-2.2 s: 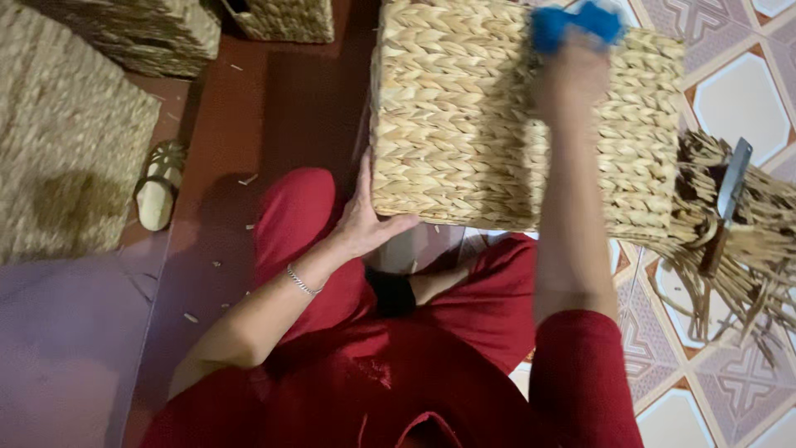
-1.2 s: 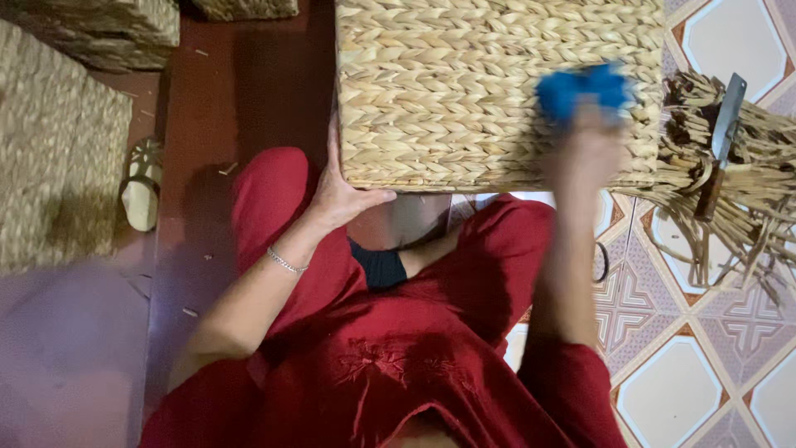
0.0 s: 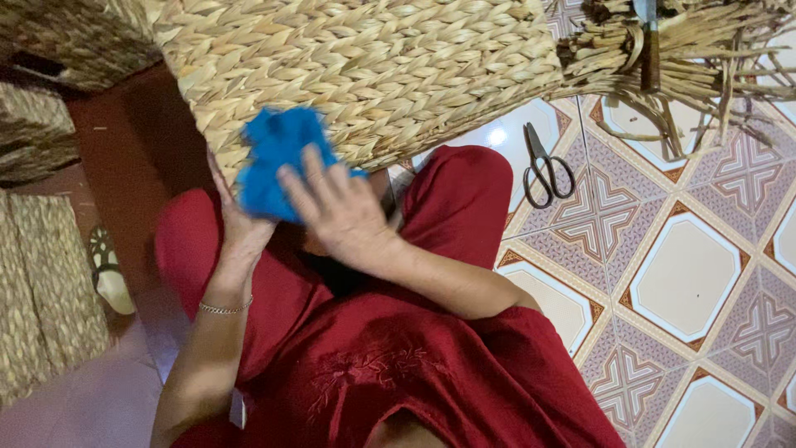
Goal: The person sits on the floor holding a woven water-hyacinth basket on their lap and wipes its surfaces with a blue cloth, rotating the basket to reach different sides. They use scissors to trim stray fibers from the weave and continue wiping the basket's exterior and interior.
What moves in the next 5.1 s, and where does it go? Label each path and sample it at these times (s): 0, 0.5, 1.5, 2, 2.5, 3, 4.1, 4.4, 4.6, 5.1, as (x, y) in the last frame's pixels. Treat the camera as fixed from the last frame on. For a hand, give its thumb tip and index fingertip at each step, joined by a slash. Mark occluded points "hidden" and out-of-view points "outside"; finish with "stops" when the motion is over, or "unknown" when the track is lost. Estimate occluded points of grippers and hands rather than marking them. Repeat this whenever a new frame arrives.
blue cloth: (284, 162) (566, 56) (575, 32) (540, 85) outside (205, 89) (232, 29) outside outside (330, 50)
large woven water-hyacinth basket: (361, 72) (353, 87) (338, 3) (382, 13) (390, 16) (387, 6) (387, 24) (369, 23) (372, 18) (389, 23)
left hand: (293, 191)/(221, 140) (278, 207)/(211, 148) (214, 71)/(149, 4) (280, 150)/(228, 111) (283, 169)/(230, 148) (292, 170)/(228, 137) (312, 192)/(246, 158) (317, 191)/(243, 152) (316, 188)/(244, 153) (324, 192)/(249, 154)
right hand: (325, 206)/(301, 163) (566, 91)/(584, 52) (555, 48)/(567, 26) (536, 70)/(547, 52) (654, 19)/outside (274, 143)/(228, 83) (321, 51)/(271, 18) outside outside (403, 72)/(359, 42)

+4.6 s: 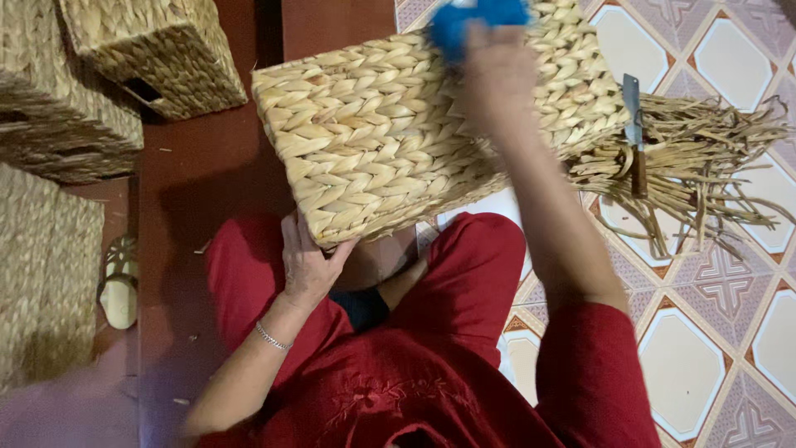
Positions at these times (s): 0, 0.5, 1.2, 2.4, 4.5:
blue cloth: (475, 22) (408, 136) (338, 229) (558, 140) (447, 172)
large woven water-hyacinth basket: (429, 118) (443, 123) (440, 132) (396, 94) hidden
left hand: (354, 237)/(305, 198) (358, 242)/(308, 199) (342, 250)/(332, 229) (283, 136)/(251, 117) (488, 12)/outside
right hand: (482, 70)/(481, 30) (457, 160)/(432, 135) (373, 263)/(356, 239) (554, 152)/(561, 144) (455, 170)/(450, 167)

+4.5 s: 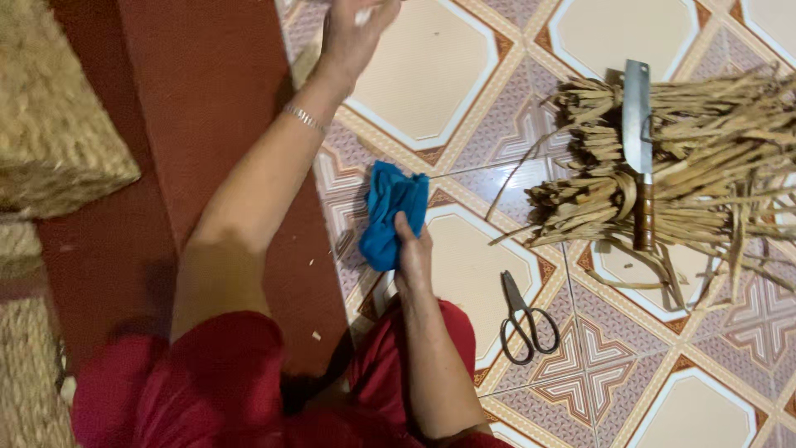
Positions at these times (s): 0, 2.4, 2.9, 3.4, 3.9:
blue cloth: (393, 214) (404, 174) (449, 180) (456, 204) (376, 227)
woven basket with handle slot: (52, 118) (88, 95) (267, 157) (299, 179) (307, 158)
left hand: (398, 4)/outside outside (99, 281)/(141, 295) (80, 297)/(119, 283) (92, 290)/(105, 287)
right hand: (400, 214)/(399, 202) (407, 165)/(408, 149) (463, 177)/(454, 154) (459, 227)/(455, 193) (358, 256)/(377, 223)

